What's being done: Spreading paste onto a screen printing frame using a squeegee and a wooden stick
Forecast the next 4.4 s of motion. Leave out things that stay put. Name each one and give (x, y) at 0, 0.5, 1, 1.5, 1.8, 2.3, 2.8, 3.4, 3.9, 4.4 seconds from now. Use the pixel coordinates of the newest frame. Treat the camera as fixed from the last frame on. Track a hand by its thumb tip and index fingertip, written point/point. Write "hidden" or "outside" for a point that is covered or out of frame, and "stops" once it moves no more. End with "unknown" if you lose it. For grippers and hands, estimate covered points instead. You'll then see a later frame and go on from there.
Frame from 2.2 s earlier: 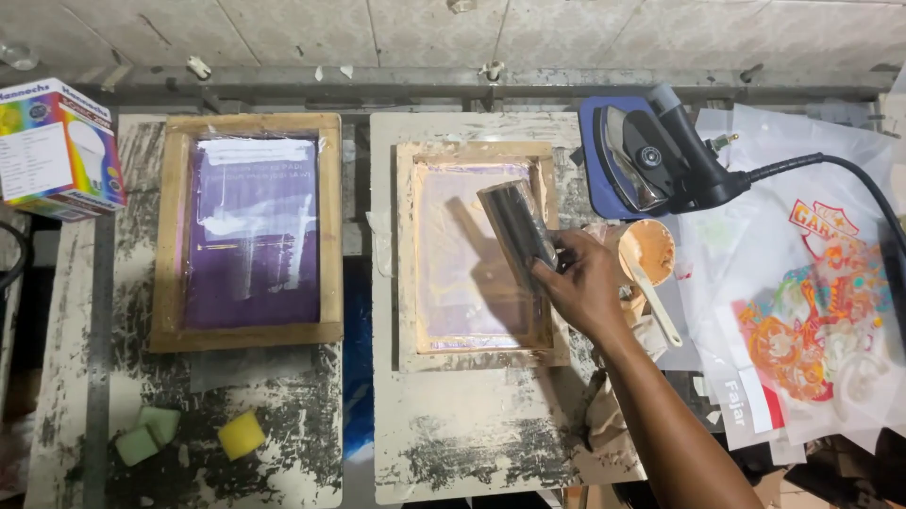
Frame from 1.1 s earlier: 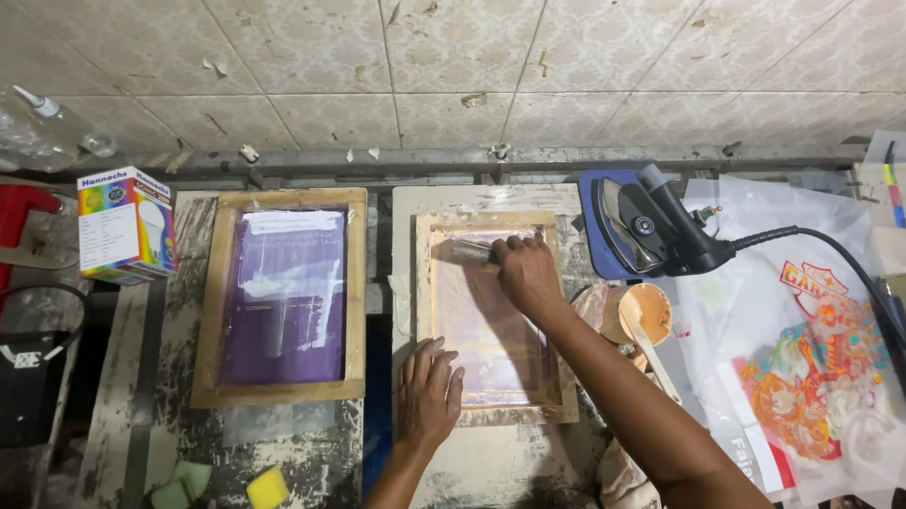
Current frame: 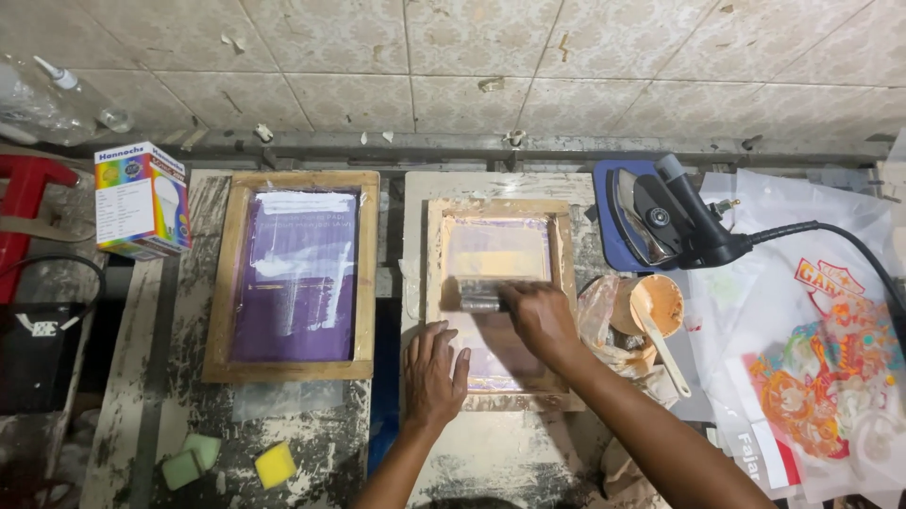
ink-stained squeegee: (498, 296) (494, 287) (497, 283) (494, 239) (498, 295) (499, 296) (495, 240) (499, 263) (502, 265) (498, 311)
left hand: (465, 348)/(457, 334) (465, 347)/(457, 331) (464, 348)/(457, 333) (465, 348)/(456, 333) (466, 348)/(457, 332) (467, 349)/(458, 333) (465, 349)/(456, 334) (467, 350)/(454, 329) (465, 349)/(454, 336) (439, 343)/(442, 346)
right hand: (504, 289)/(497, 287) (500, 275)/(501, 303) (500, 292)/(493, 294) (503, 233)/(500, 262) (512, 301)/(492, 292) (504, 303)/(497, 303) (504, 239)/(502, 248) (507, 272)/(500, 271) (521, 263)/(508, 267) (511, 316)/(504, 317)

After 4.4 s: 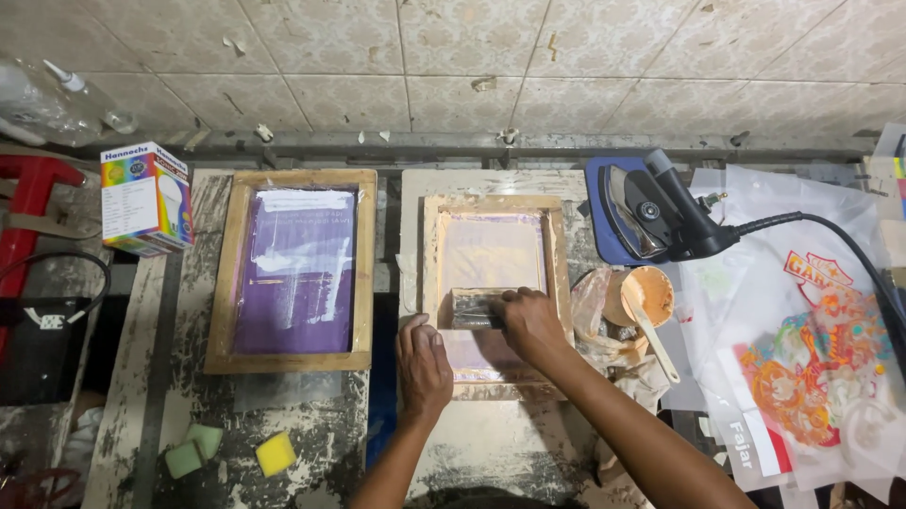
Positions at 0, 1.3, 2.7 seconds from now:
left hand: (434, 338)/(437, 341) (429, 325)/(431, 328) (417, 279)/(422, 268)
right hand: (505, 313)/(498, 314) (508, 327)/(508, 324) (513, 331)/(515, 330)

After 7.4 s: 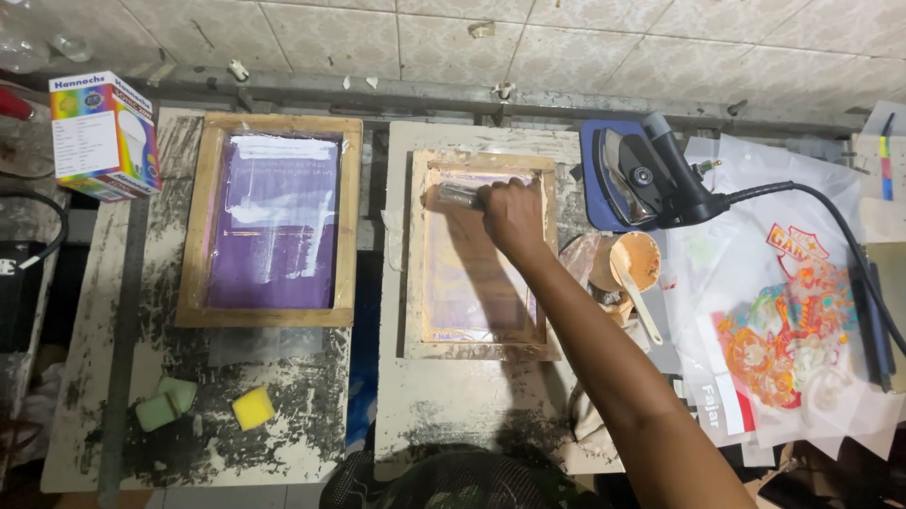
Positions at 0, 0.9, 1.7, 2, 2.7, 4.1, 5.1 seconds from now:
ink-stained squeegee: (477, 198) (487, 224) (481, 208) (482, 266) (484, 234) (493, 226) (481, 269)
left hand: (250, 51)/(271, 51) (386, 123)/(411, 127) (413, 269)/(421, 258) stops
right hand: (490, 215)/(487, 212) (490, 242)/(487, 234) (491, 227)/(496, 218) (492, 280)/(492, 282) (486, 249)/(483, 245) (497, 244)/(495, 239) (487, 283)/(489, 282)

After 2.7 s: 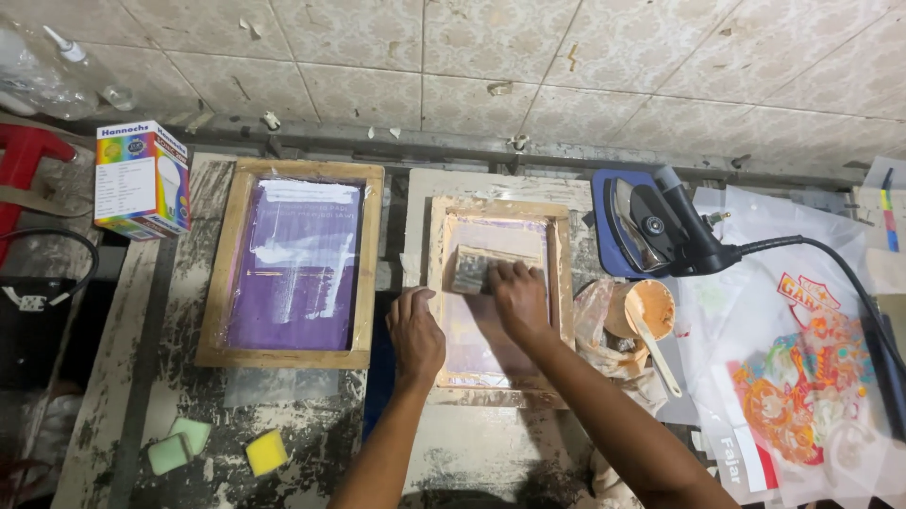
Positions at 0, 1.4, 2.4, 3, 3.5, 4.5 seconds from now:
ink-stained squeegee: (495, 273) (504, 265) (491, 307) (494, 279) (497, 238) (498, 315)
right hand: (497, 288)/(495, 283) (508, 282)/(506, 278) (498, 321)/(499, 321) (496, 292)/(491, 288) (506, 261)/(512, 253) (506, 321)/(504, 320)

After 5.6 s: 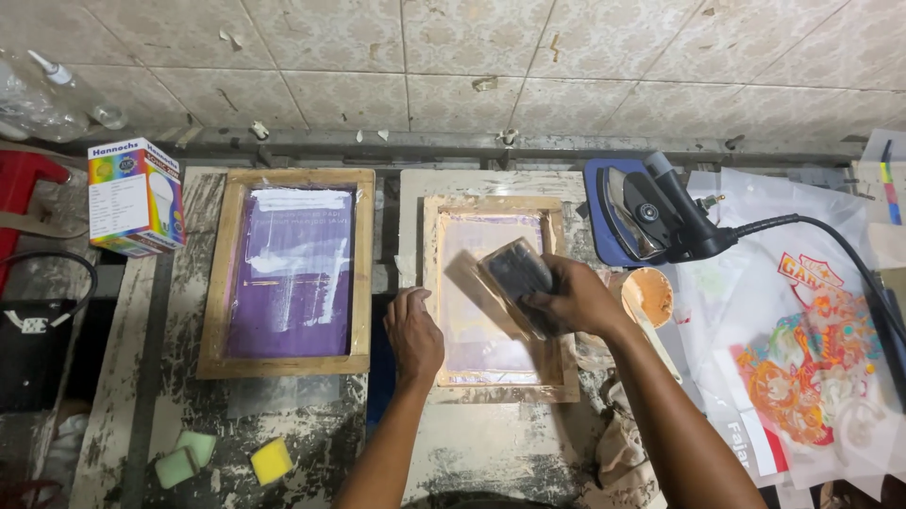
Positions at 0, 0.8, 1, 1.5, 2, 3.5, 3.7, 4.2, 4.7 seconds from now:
ink-stained squeegee: (524, 288) (499, 331) (501, 339) (496, 279) (494, 222) (548, 338) (544, 338) (544, 335) (545, 330)
left hand: (418, 306)/(430, 296) (414, 309)/(428, 292) (413, 311)/(428, 292) (412, 310)/(428, 290) (413, 311)/(428, 289) (515, 317)/(526, 264) (522, 315)/(529, 264) (521, 314)/(530, 269) (527, 326)/(534, 281)
right hand: (529, 305)/(530, 288) (504, 344)/(493, 325) (502, 348)/(484, 326) (497, 292)/(483, 266) (498, 233)/(492, 208) (560, 328)/(533, 292) (555, 329)/(530, 296) stops

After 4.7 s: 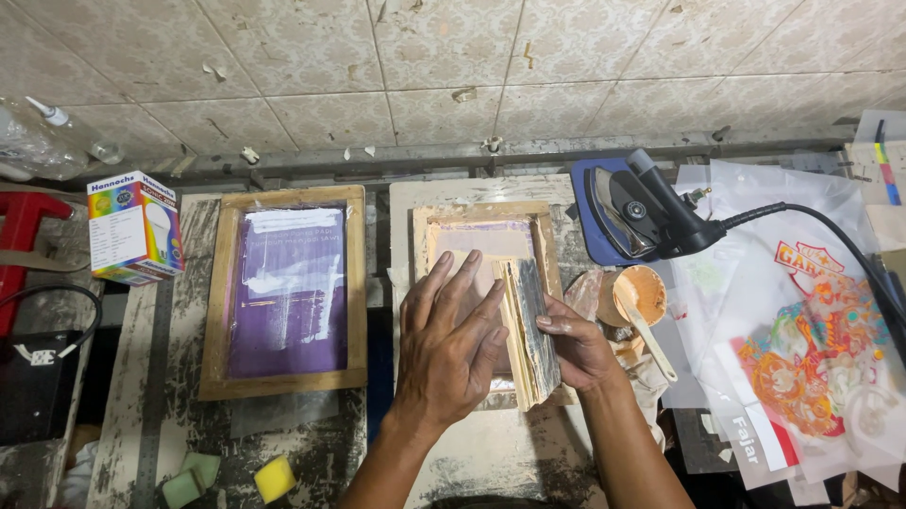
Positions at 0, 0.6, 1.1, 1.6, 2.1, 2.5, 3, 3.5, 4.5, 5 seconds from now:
ink-stained squeegee: (529, 332) (527, 332) (532, 330) (542, 326) (546, 327) (546, 326) (544, 322) (599, 309) (724, 400) (701, 387)
left hand: (502, 329)/(507, 284) (499, 334)/(503, 308) (441, 312)/(455, 291) (413, 288)/(420, 272) (425, 283)/(421, 260) (440, 254)/(429, 226) (440, 237)/(428, 207) (503, 318)/(501, 299) (615, 407)/(604, 408) (610, 405)/(613, 403)
right hand: (538, 325)/(512, 297) (535, 324)/(512, 297) (542, 326)/(522, 295) (553, 317)/(531, 286) (556, 319)/(537, 289) (559, 319)/(539, 291) (553, 317)/(538, 292) (615, 313)/(570, 275) (743, 410)/(690, 349) (726, 392)/(673, 330)

